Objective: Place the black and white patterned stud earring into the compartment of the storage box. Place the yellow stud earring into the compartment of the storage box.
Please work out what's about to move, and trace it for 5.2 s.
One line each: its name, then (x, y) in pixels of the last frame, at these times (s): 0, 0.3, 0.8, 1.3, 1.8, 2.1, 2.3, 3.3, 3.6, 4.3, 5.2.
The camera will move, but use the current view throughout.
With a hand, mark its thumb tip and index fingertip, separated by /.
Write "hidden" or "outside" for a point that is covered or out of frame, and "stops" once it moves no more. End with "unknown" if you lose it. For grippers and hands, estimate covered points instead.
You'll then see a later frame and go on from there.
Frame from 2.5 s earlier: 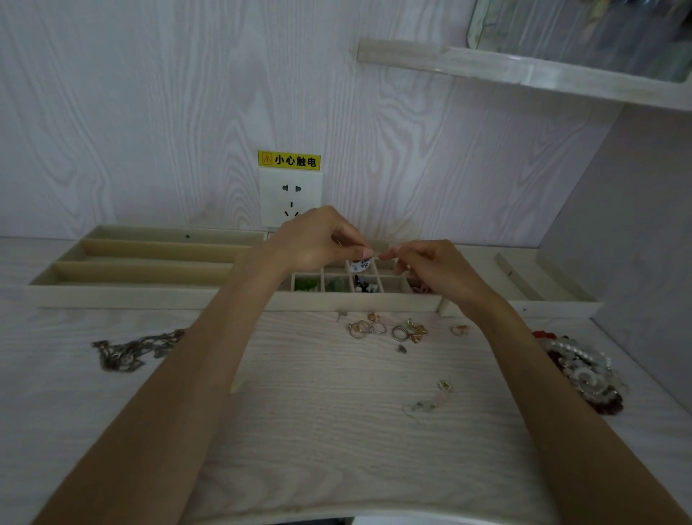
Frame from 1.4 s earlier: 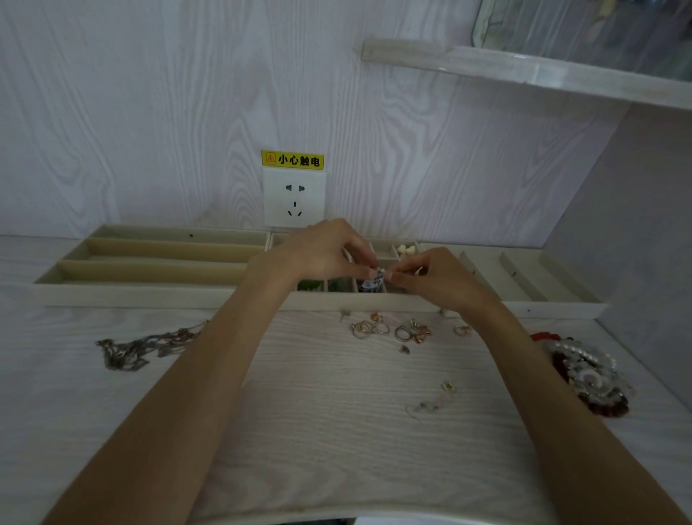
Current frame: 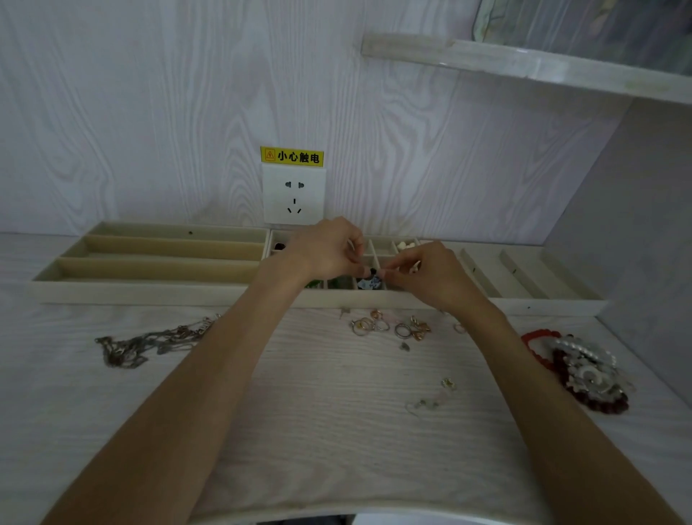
yellow flower stud earring: hidden hidden hidden hidden (225, 385) (225, 385) (225, 385) (322, 234) (407, 221) (397, 271) (399, 281)
left hand: (373, 272)/(359, 261) (369, 280)/(374, 266) (369, 264)/(378, 259) (365, 259)/(378, 258) (304, 250)/(307, 248) (253, 289)/(263, 286) (249, 281)/(261, 276) (318, 237)/(315, 230) (405, 221)/(399, 216) (394, 263)/(391, 252) (389, 263)/(393, 255)
right hand: (375, 270)/(376, 270) (374, 273)/(377, 271) (397, 259)/(377, 266) (401, 258)/(379, 261) (357, 283)/(345, 279) (281, 321)/(273, 312) (220, 369)/(217, 359) (330, 229)/(317, 226) (413, 219)/(406, 211) (399, 269)/(396, 259) (410, 264)/(402, 255)

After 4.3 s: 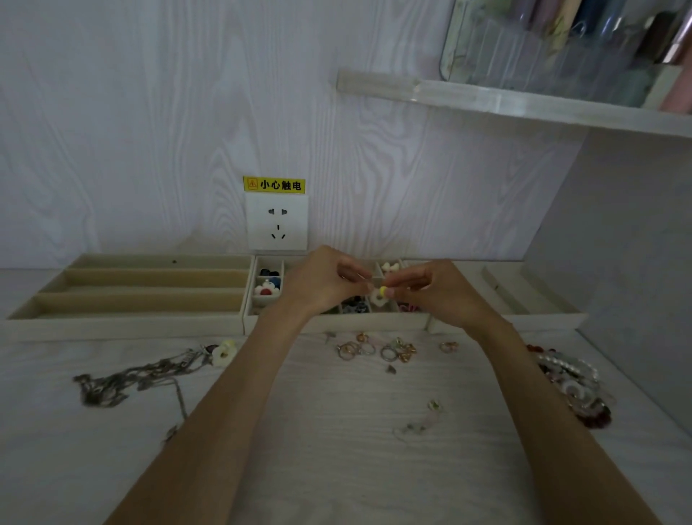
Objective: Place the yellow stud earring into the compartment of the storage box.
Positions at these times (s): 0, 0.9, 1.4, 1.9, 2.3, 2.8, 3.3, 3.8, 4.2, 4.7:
yellow flower stud earring: (224, 353) (224, 353) (224, 353) (220, 355) (228, 300) (272, 282) (383, 274) (382, 301) (384, 301) (379, 298)
left hand: (378, 285)/(375, 274) (373, 285)/(376, 277) (239, 296)/(236, 310) (220, 330)/(224, 331) (211, 277)/(232, 302) (265, 281)/(275, 268) (388, 282)/(382, 266) (383, 303)/(383, 291) (381, 301)/(384, 293) (384, 299)/(378, 289)
right hand: (383, 291)/(380, 281) (394, 285)/(386, 276) (271, 318)/(265, 312) (215, 351)/(209, 345) (229, 314)/(230, 293) (296, 277)/(288, 267) (388, 275)/(383, 263) (383, 297)/(380, 286) (381, 298)/(379, 288) (394, 290)/(388, 284)

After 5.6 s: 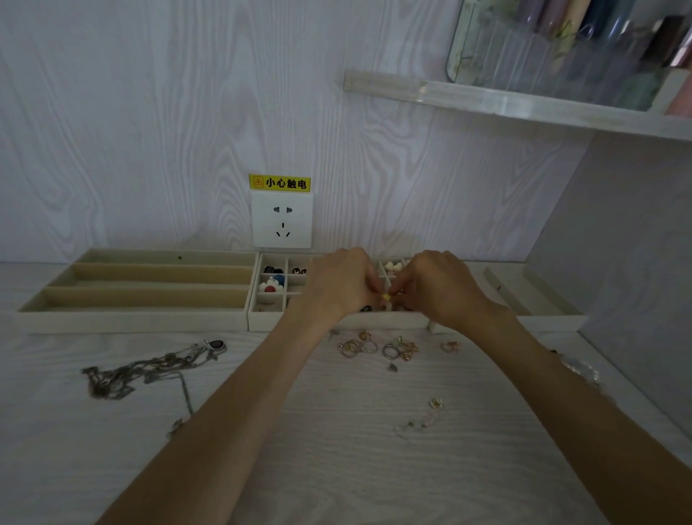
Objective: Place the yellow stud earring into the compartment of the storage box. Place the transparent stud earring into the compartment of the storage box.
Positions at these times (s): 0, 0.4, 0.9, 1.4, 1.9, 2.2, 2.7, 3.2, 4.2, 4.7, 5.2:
transparent crystal stud earring: (391, 367) (391, 367) (391, 367) (391, 367) (391, 367) (391, 367) (393, 367) (394, 289) (382, 296) (368, 234) (349, 268)
left hand: (385, 296)/(385, 288) (384, 305)/(373, 286) (385, 298)/(378, 292) (381, 296)/(376, 289) (382, 297)/(377, 290) (367, 275)/(365, 275) (375, 308)/(377, 306) (379, 308)/(385, 306) (377, 300)/(387, 298) (296, 257)/(302, 248) (272, 265)/(268, 248)
right hand: (392, 293)/(381, 285) (401, 297)/(388, 292) (391, 290)/(390, 283) (387, 297)/(385, 292) (389, 296)/(387, 293) (400, 297)/(400, 292) (388, 364)/(382, 355) (391, 292)/(391, 301) (384, 296)/(383, 289) (368, 229)/(368, 224) (343, 266)/(347, 261)

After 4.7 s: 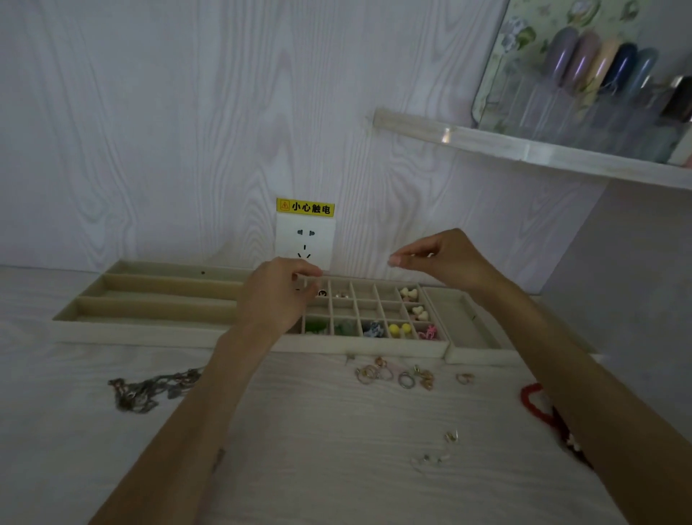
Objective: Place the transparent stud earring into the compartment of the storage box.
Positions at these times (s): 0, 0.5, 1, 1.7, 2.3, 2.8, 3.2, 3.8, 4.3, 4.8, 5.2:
transparent crystal stud earring: (389, 262) (367, 291) (366, 296) hidden hidden hidden hidden hidden (366, 295) stops
transparent crystal stud earring: (349, 357) (349, 357) (349, 357) (349, 357) (347, 363) (357, 267) (352, 279) (371, 261) (368, 280) (364, 294) (363, 295)
left hand: (318, 280)/(323, 272) (293, 285)/(289, 268) (294, 291)/(293, 270) (283, 293)/(289, 270) (283, 289)/(289, 266) (336, 259)/(346, 260) (346, 286)/(352, 270) (373, 257)/(377, 256) (368, 277)/(373, 277) (363, 286)/(368, 288) (363, 290)/(369, 291)
right hand: (390, 258)/(390, 252) (360, 289)/(364, 284) (364, 295)/(370, 291) (339, 340)/(331, 336) (340, 358)/(329, 358) (359, 273)/(351, 269) (354, 281)/(349, 282) (408, 287)/(405, 281) (429, 308)/(422, 286) stops

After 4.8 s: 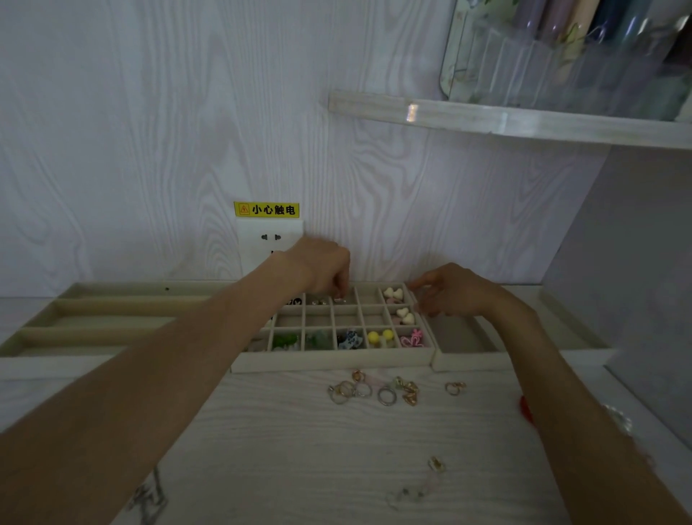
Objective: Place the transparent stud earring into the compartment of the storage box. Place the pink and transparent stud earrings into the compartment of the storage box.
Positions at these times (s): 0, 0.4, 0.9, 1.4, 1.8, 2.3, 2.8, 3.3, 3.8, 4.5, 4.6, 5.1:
greenish transparent stud earring: (411, 494) (411, 494) (411, 494) (411, 494) (411, 494) (411, 494) (389, 418) (376, 346) (367, 334) (354, 324) (350, 319) (331, 250)
pale pink transparent stud earring: (429, 483) (429, 483) (429, 483) (429, 483) (429, 483) hidden hidden hidden hidden (404, 345) (372, 332) (348, 266)
left hand: (341, 290)/(347, 292) (342, 294)/(349, 295) (340, 293)/(339, 293) (344, 278)/(343, 279) (332, 290)/(335, 292) (373, 374)/(377, 370) (386, 435)/(405, 405) (369, 343)/(380, 342) (357, 321)/(367, 321) (340, 310)/(350, 309) (336, 306)/(346, 305) (333, 235)/(335, 242)
right hand: (411, 309)/(405, 283) (410, 309)/(406, 282) (410, 309)/(407, 285) (410, 310)/(406, 287) (418, 300)/(410, 278) (427, 499)/(407, 470) (381, 402)/(381, 402) (403, 358)/(392, 347) (465, 432)/(440, 423) (414, 348)/(397, 337) (377, 337)/(363, 321) (343, 259)/(350, 258)

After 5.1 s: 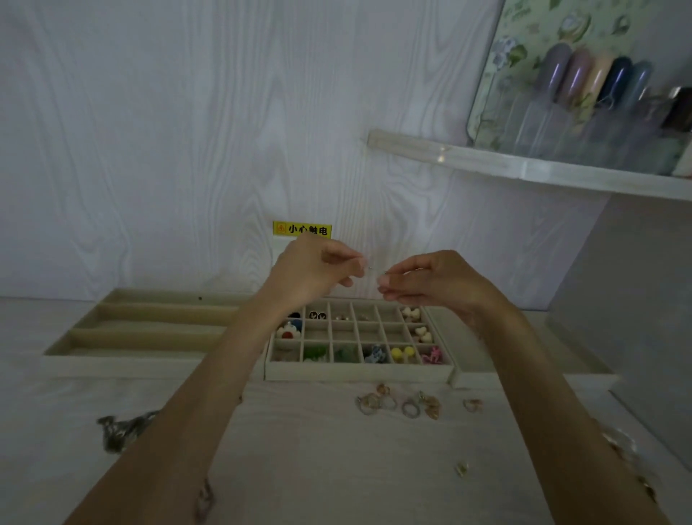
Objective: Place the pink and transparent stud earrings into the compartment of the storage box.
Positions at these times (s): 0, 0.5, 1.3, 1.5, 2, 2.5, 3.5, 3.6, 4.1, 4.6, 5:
greenish transparent stud earring: (365, 270) (326, 280) (380, 296) (378, 301) (382, 313) (385, 310) hidden hidden hidden hidden hidden
pale pink transparent stud earring: (378, 285) (342, 290) (397, 303) (396, 309) (392, 314) hidden hidden hidden hidden hidden hidden
tiny clear pink stud earring: hidden hidden hidden hidden (415, 399) (415, 399) (406, 398) (406, 398) (397, 317) (406, 293) (385, 261)
left hand: (368, 256)/(369, 263) (327, 275)/(328, 271) (379, 278)/(383, 279) (376, 282)/(376, 282) (383, 298)/(384, 296) (383, 301)/(384, 298) (390, 336)/(390, 337) (388, 335)/(390, 338) (397, 346)/(415, 321) (403, 293)/(408, 295) (392, 261)/(387, 258)
right hand: (378, 278)/(381, 278) (343, 284)/(338, 287) (396, 298)/(397, 296) (392, 304)/(393, 299) (387, 314)/(394, 308) (401, 297)/(403, 292) (399, 391)/(394, 386) (394, 392)/(393, 388) (404, 323)/(394, 320) (411, 284)/(421, 302) (408, 259)/(405, 269)

